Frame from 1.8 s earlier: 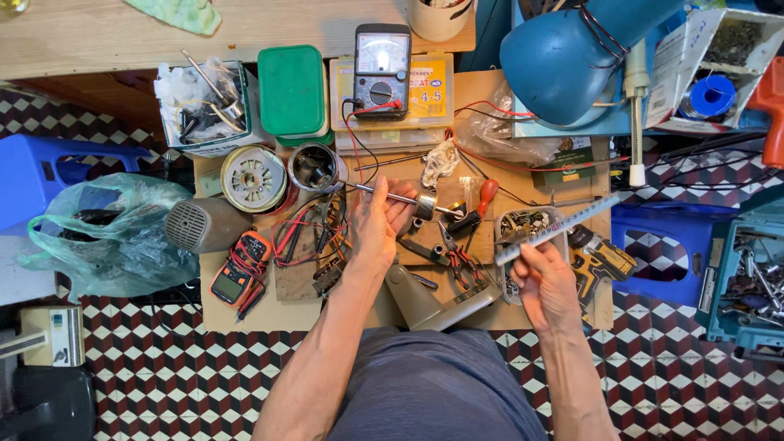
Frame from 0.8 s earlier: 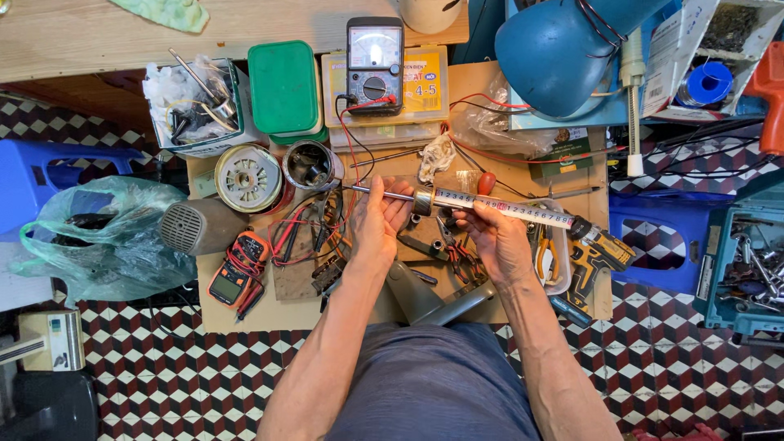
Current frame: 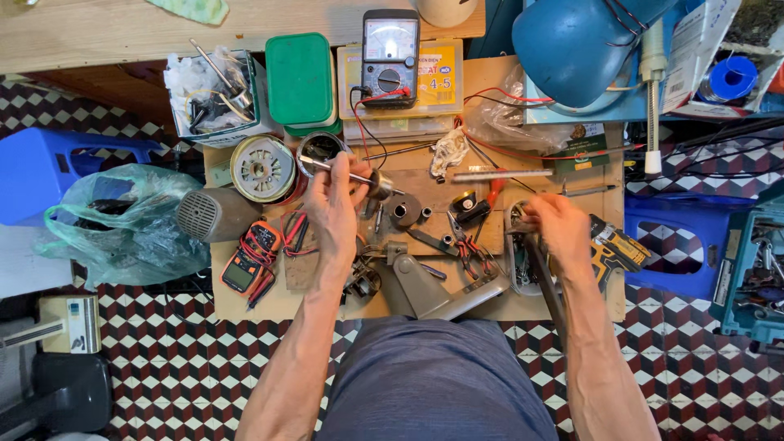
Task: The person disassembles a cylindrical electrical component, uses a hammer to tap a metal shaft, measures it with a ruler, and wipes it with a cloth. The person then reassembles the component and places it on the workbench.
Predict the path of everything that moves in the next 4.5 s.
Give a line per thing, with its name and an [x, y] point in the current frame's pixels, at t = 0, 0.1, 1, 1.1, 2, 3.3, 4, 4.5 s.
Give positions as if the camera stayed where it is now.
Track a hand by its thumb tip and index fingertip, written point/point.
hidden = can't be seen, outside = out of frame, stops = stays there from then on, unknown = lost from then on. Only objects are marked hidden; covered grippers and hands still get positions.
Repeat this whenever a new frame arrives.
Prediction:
metal rotor with long shaft: [379, 185] [368, 192] [397, 204] [397, 202] [405, 207] [399, 210] stops
hammer with wooden handle: [546, 282] [546, 282] [546, 282] [546, 282] [547, 261] [310, 303] [352, 307] [476, 333]
left hand: [339, 162]/[352, 162] [339, 170]/[349, 167] [381, 189]/[386, 183] [391, 193]/[393, 189] [416, 214]/[408, 189] [409, 223]/[408, 190] [404, 228]/[408, 195] [408, 222]/[405, 193]
right hand: [538, 202]/[534, 199] [577, 227]/[585, 224] [567, 261]/[583, 253] [571, 260]/[585, 252] [536, 266]/[550, 251] [403, 273]/[421, 236] [438, 282]/[471, 247] [496, 320]/[522, 301]

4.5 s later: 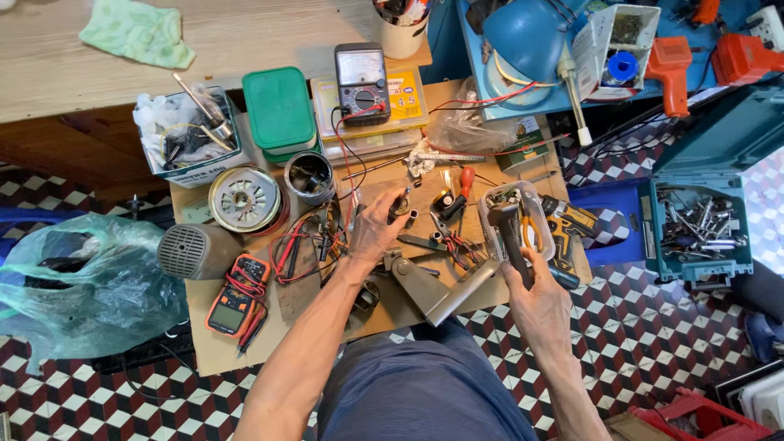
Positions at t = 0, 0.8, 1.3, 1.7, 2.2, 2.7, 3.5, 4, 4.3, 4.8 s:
metal rotor with long shaft: [399, 202] [396, 203] [336, 270] [341, 276] [349, 271] [347, 260] [407, 200] [429, 196] [437, 197] [446, 194]
hammer with wooden handle: [514, 249] [527, 230] [504, 233] [504, 233] [504, 233] [504, 233] [504, 233] hidden hidden hidden
small dark metal bushing: [416, 184] [416, 184] [416, 184] [416, 184] [416, 184] [413, 191] [444, 197] [465, 197] [459, 199] [457, 195]
left hand: [410, 214]/[403, 189] [396, 206]/[391, 195] [335, 270]/[337, 266] [340, 275]/[339, 271] [351, 272]/[336, 265] [347, 262]/[337, 254] [405, 198]/[400, 191] [429, 192]/[421, 185] [438, 194]/[431, 187] [448, 192]/[443, 186]
right hand: [509, 268]/[522, 253] [508, 240]/[514, 226] [443, 191]/[440, 187] [444, 223]/[441, 217] [431, 208]/[428, 201] [419, 201]/[412, 188] [452, 205]/[445, 198] [470, 206]/[466, 198] [467, 207]/[462, 199] [461, 200]/[455, 199]

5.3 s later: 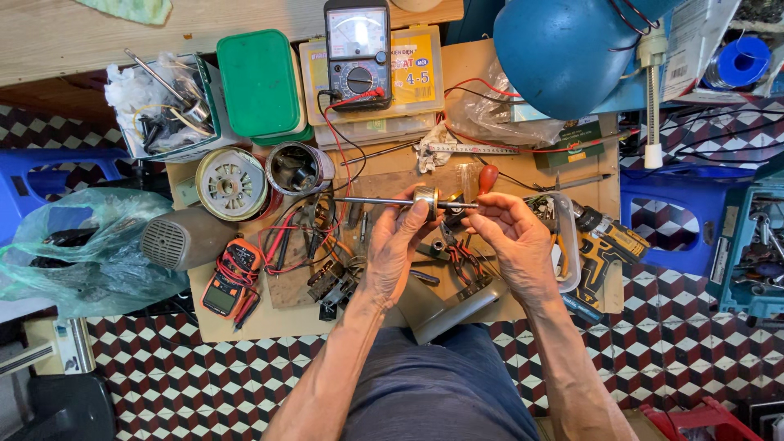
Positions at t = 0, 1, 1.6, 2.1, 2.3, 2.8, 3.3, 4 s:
metal rotor with long shaft: [424, 202] [428, 203] [440, 185] [438, 169] [442, 166] [449, 161] stops
left hand: [419, 208]/[422, 188] [426, 207]/[424, 189] [434, 191]/[433, 168] [434, 175]/[433, 153] [439, 172]/[437, 147] [446, 175]/[444, 138] [447, 179]/[445, 136] [446, 182]/[446, 137]
right hand: [478, 218]/[481, 198] [476, 212]/[473, 200] [477, 183]/[469, 184] [502, 168]/[495, 163] [503, 166]/[496, 162] [509, 166]/[504, 160] stops

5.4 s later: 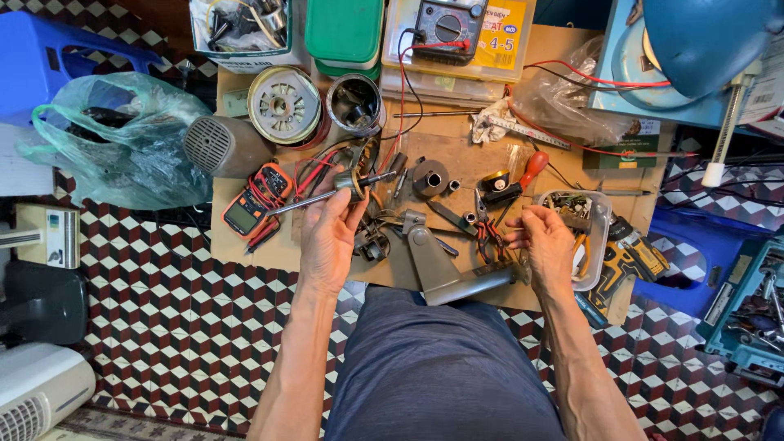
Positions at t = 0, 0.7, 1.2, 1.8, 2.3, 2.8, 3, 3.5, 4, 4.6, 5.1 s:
metal rotor with long shaft: [348, 184] [370, 206] [374, 204] [451, 198] [452, 188] [457, 196] [466, 197] [467, 200] [413, 191] [422, 168] [506, 153]
stained white cloth: [491, 123] [491, 123] [491, 123] [491, 123] [491, 123] [491, 123] [491, 123] [491, 123] [492, 114] [496, 120] [552, 149]
red and black pliers: [485, 228] [481, 224] [492, 226] stops
small dark metal bushing: hidden hidden hidden hidden hidden hidden [517, 176] [503, 168] hidden hidden hidden
left hand: [342, 194]/[341, 169] [364, 214]/[364, 191] [368, 210]/[368, 190] [488, 173]/[485, 168] [472, 153]/[469, 160] [472, 155]/[481, 169] [484, 155]/[492, 168] [499, 169]/[500, 173] [416, 150]/[422, 160] [437, 135]/[443, 138] [555, 149]/[557, 149]
right hand: [527, 212]/[520, 210] [491, 239]/[498, 231] [502, 240]/[510, 234] [517, 240]/[525, 225] [513, 250]/[521, 238] [516, 213]/[519, 203] [522, 181]/[521, 173] [509, 170]/[506, 163] [490, 135]/[491, 128] [527, 138]/[524, 141] [584, 172]/[581, 152]

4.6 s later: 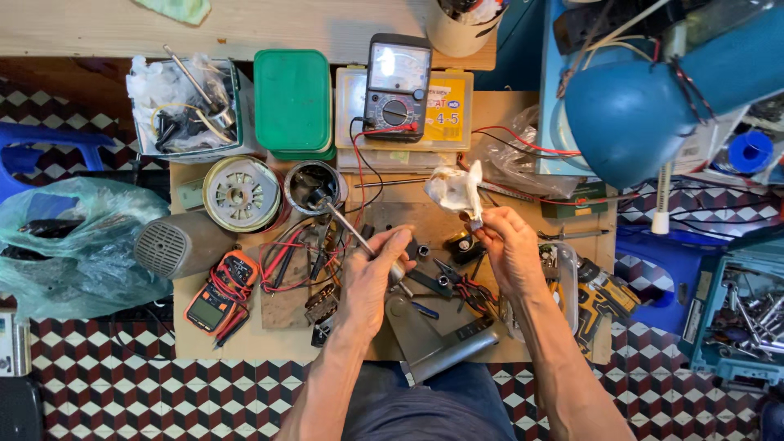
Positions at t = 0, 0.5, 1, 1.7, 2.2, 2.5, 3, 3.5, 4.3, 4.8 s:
metal rotor with long shaft: [393, 267] [473, 248] [494, 261] [476, 251] [477, 246] [489, 256] [470, 260] [451, 279] [443, 260] [435, 262]
stained white cloth: [456, 190] [531, 234] [525, 246] [516, 244] [523, 243] [515, 243] [497, 233] [487, 235] [483, 239] [482, 238]
left hand: [403, 235]/[409, 231] [518, 242]/[521, 237] [522, 259]/[518, 240] [517, 256]/[517, 237] [514, 248]/[511, 233] [515, 261]/[513, 238] [495, 257]/[494, 237] [471, 245]/[470, 234] [477, 250]/[475, 238] [463, 249]/[459, 237]
right hand: [489, 215]/[486, 216] [550, 262]/[543, 241] [534, 248]/[523, 234] [528, 237]/[512, 225] [533, 240]/[514, 230] [521, 240]/[504, 232] [504, 246]/[491, 232] [499, 240]/[485, 231] [493, 242]/[486, 233] [485, 239]/[476, 229]

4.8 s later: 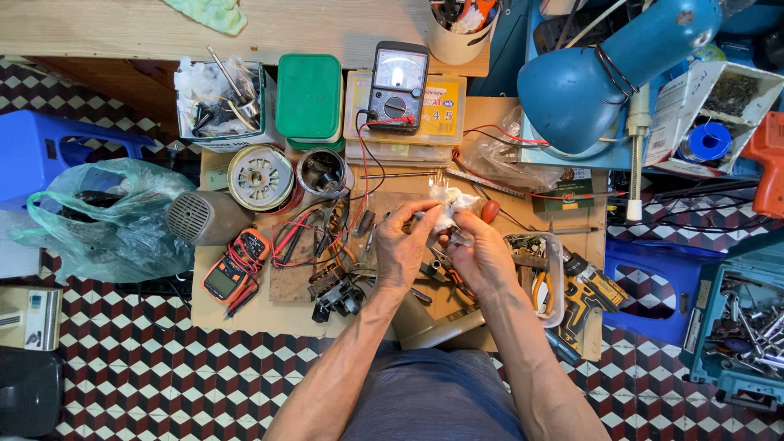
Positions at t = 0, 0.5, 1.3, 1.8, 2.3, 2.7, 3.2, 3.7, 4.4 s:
metal rotor with long shaft: [412, 225] [408, 240] [415, 225] [415, 231] [411, 225] [430, 242] [412, 245] [413, 266] [385, 297]
left hand: [435, 212]/[434, 205] [433, 218]/[431, 217] [446, 233]/[445, 215] [447, 232]/[444, 216] [445, 217]/[447, 212] [439, 219]/[438, 205] [424, 212]/[428, 212] [430, 234]/[435, 238] [386, 267]/[395, 257]
right hand: [460, 214]/[453, 208] [468, 208]/[455, 200] [463, 222]/[449, 213] [461, 218]/[454, 209] [470, 214]/[465, 204] [469, 218]/[465, 208] [470, 212]/[464, 204] [447, 239]/[443, 228] [439, 236]/[438, 231]

